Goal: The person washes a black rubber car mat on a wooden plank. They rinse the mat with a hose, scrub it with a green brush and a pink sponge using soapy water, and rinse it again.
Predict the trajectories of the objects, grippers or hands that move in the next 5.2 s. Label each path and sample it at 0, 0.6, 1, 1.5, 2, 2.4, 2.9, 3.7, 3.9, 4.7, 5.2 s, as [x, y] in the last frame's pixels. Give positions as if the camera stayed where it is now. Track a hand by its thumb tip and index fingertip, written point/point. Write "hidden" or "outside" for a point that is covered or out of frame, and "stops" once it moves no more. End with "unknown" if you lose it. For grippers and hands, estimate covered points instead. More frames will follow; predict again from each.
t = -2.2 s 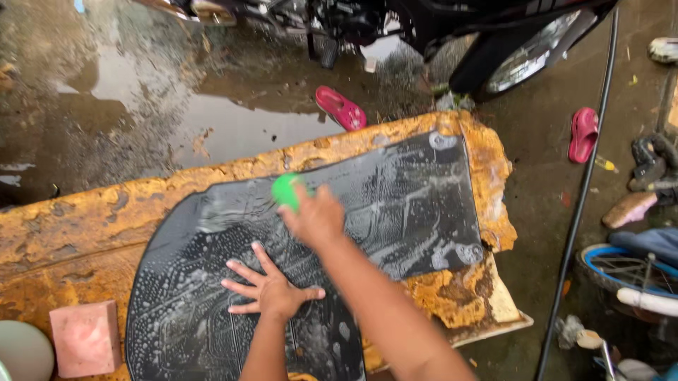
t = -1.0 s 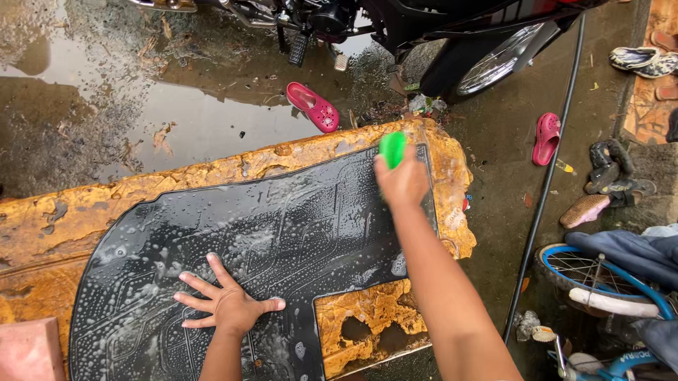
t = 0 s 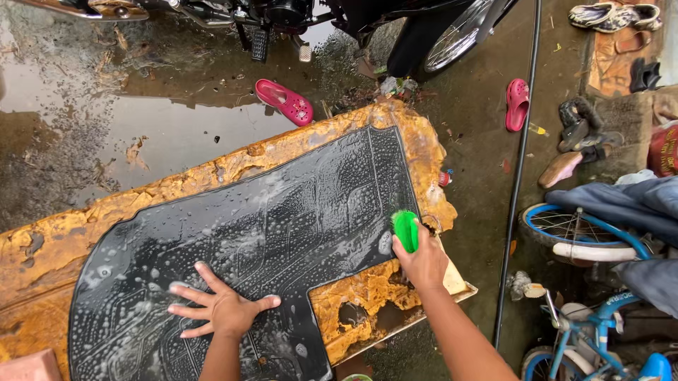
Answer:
black rubber car mat: [244, 252] [244, 252] [244, 252] [244, 252] [244, 252] [244, 252] [244, 252] [234, 239] [240, 239] stops
green scrub brush: [406, 231] [413, 192] [365, 205] [361, 231] [418, 224] [407, 235] [410, 235] [404, 201] [413, 197] [295, 235] [293, 313]
left hand: [278, 296]/[194, 267] [278, 297]/[193, 268] [281, 299]/[195, 269] [279, 299]/[193, 271] [279, 306]/[193, 275] [278, 308]/[190, 276] [309, 322]/[240, 302] [312, 328]/[258, 279] [299, 337]/[226, 299] [297, 341]/[229, 294] [293, 348]/[227, 299]
right hand: [393, 234]/[416, 215] [399, 197]/[424, 188] [359, 217]/[381, 194] [356, 241]/[380, 223] [400, 235]/[425, 221] [390, 245]/[407, 235] [412, 221]/[419, 220] [405, 189]/[414, 200] [397, 195]/[416, 192] [289, 253]/[299, 237] [279, 315]/[296, 304]

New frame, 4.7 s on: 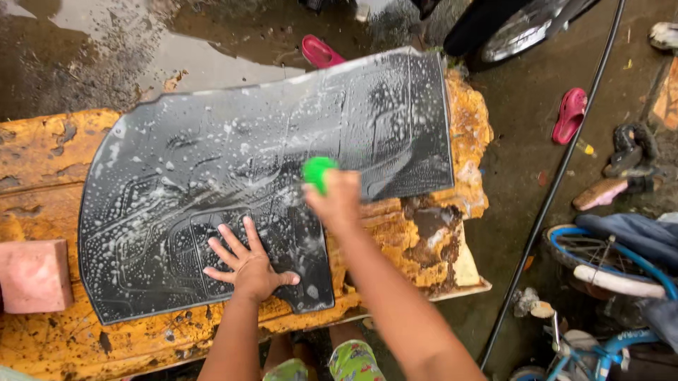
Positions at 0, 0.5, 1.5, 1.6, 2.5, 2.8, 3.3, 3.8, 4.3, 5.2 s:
green scrub brush: [319, 176] [303, 251] [281, 274] [293, 272] [279, 293] [260, 296] [209, 264] [240, 227] [283, 188] outside
square pink sponge: [34, 276] [34, 276] [34, 276] [34, 276] [34, 276] [34, 276] [34, 276] [34, 276] [34, 276] [45, 264]
left hand: [299, 281]/[242, 220] [295, 287]/[240, 224] [182, 325]/[142, 274] [180, 334]/[139, 274] [178, 334]/[137, 272] [179, 336]/[137, 273] [177, 337]/[138, 272] [174, 337]/[142, 271] [172, 334]/[146, 269] [170, 293]/[153, 260]
right hand: [309, 192]/[322, 179] [287, 250]/[306, 244] [257, 283]/[279, 281] [264, 273]/[285, 271] [263, 304]/[281, 311] [246, 304]/[260, 311] [190, 282]/[209, 276] [217, 238]/[239, 231] [257, 178]/[282, 175] [20, 306]/outside

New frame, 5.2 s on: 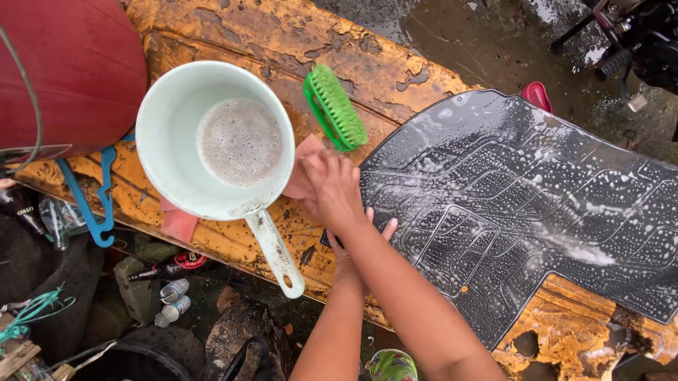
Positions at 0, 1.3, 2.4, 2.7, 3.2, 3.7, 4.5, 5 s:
square pink sponge: [306, 169] [334, 165] [590, 164] [475, 120] [578, 231] [494, 249] [444, 276] [470, 265]
left hand: [395, 265]/[392, 226] [385, 265]/[382, 219] [378, 295]/[385, 224] [379, 297]/[385, 225] [376, 299]/[385, 227] [368, 285]/[320, 233] [323, 282]/[308, 236] [364, 287]/[324, 244]
right hand: [309, 204]/[304, 164] [336, 191]/[348, 166] [563, 164]/[597, 166] [454, 137]/[473, 120] [557, 222]/[582, 220] [481, 253]/[499, 238] [432, 277]/[441, 266] [447, 283]/[471, 267]

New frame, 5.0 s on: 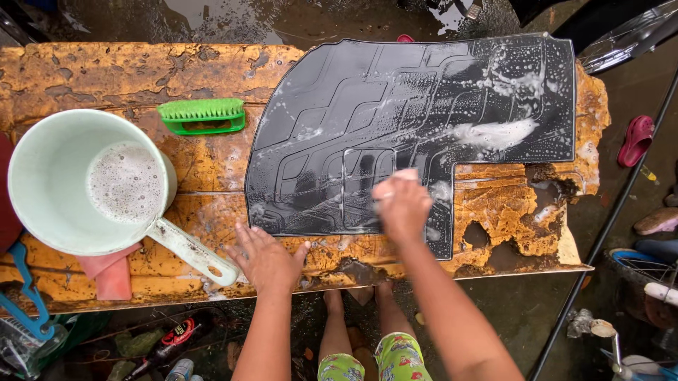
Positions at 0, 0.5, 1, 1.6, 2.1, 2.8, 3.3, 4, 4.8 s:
black rubber car mat: [405, 120] [405, 120] [405, 120] [405, 120] [414, 121] [434, 105] [450, 102] [431, 104] [416, 130]
square pink sponge: [395, 183] [365, 171] [400, 199] [440, 180] [547, 118] [560, 120] [462, 84] [577, 93] [479, 58]
left hand: [306, 245]/[251, 226] [367, 232]/[324, 176] [381, 230]/[335, 173] [430, 225]/[405, 165] [470, 192]/[430, 121] [468, 180]/[427, 124] [465, 185]/[426, 132] [480, 178]/[431, 122] [467, 202]/[429, 141]
right hand: [384, 208]/[397, 184] [365, 188]/[357, 174] [383, 218]/[382, 203] [424, 196]/[424, 184] [533, 129]/[537, 118] [548, 128]/[549, 120] [445, 91]/[444, 83] [566, 105]/[586, 96] [481, 74]/[489, 61]

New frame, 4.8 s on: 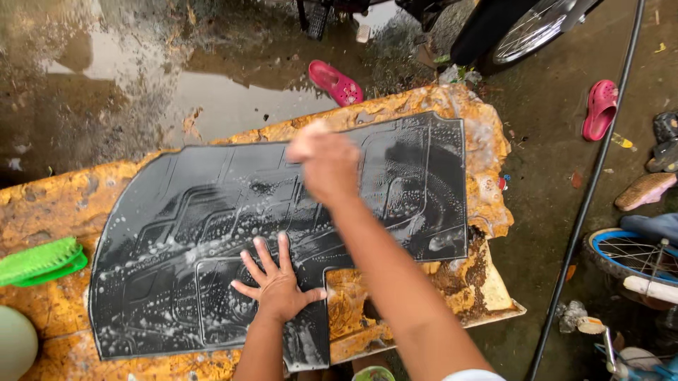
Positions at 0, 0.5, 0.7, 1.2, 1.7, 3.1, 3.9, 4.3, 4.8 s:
black rubber car mat: [270, 222] [267, 223] [267, 223] [267, 223] [267, 223] [267, 223] [252, 280] [187, 267] [251, 265]
square pink sponge: [309, 140] [425, 126] [359, 138] [450, 151] [427, 139] [282, 147] [295, 282] [303, 329] [325, 322]
left hand: [329, 296]/[281, 235] [324, 297]/[282, 238] [325, 298]/[282, 238] [323, 295]/[281, 236] [321, 295]/[279, 237] [318, 299]/[277, 233] [245, 271]/[243, 256] [171, 322]/[189, 306] [268, 325]/[271, 321]
right hand: [315, 156]/[323, 139] [418, 140]/[428, 123] [360, 155]/[358, 139] [451, 154]/[448, 151] [427, 145]/[413, 144] [273, 154]/[285, 130] [294, 294]/[275, 281] [247, 334]/[251, 325] [309, 329]/[301, 318]

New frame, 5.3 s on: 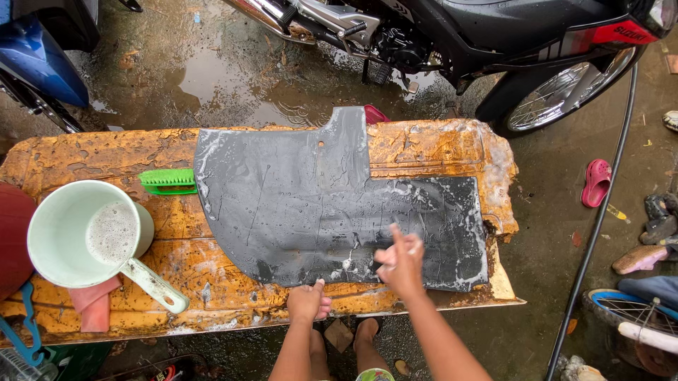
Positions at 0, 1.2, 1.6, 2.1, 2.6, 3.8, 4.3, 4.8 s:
black rubber car mat: [328, 217] [317, 201] stops
square pink sponge: [390, 254] [357, 207] [414, 187] [460, 190] [392, 211] [448, 278] [454, 175] [449, 188]
left hand: [318, 280]/[321, 291] [357, 255]/[308, 205] [361, 250]/[309, 204] [363, 246]/[312, 201] stops
right hand: [382, 254]/[399, 232] [353, 208]/[361, 207] [410, 179]/[418, 186] [458, 178]/[463, 190] [395, 214]/[401, 215] [443, 274]/[451, 279] [453, 174]/[461, 181] [443, 195]/[456, 190]

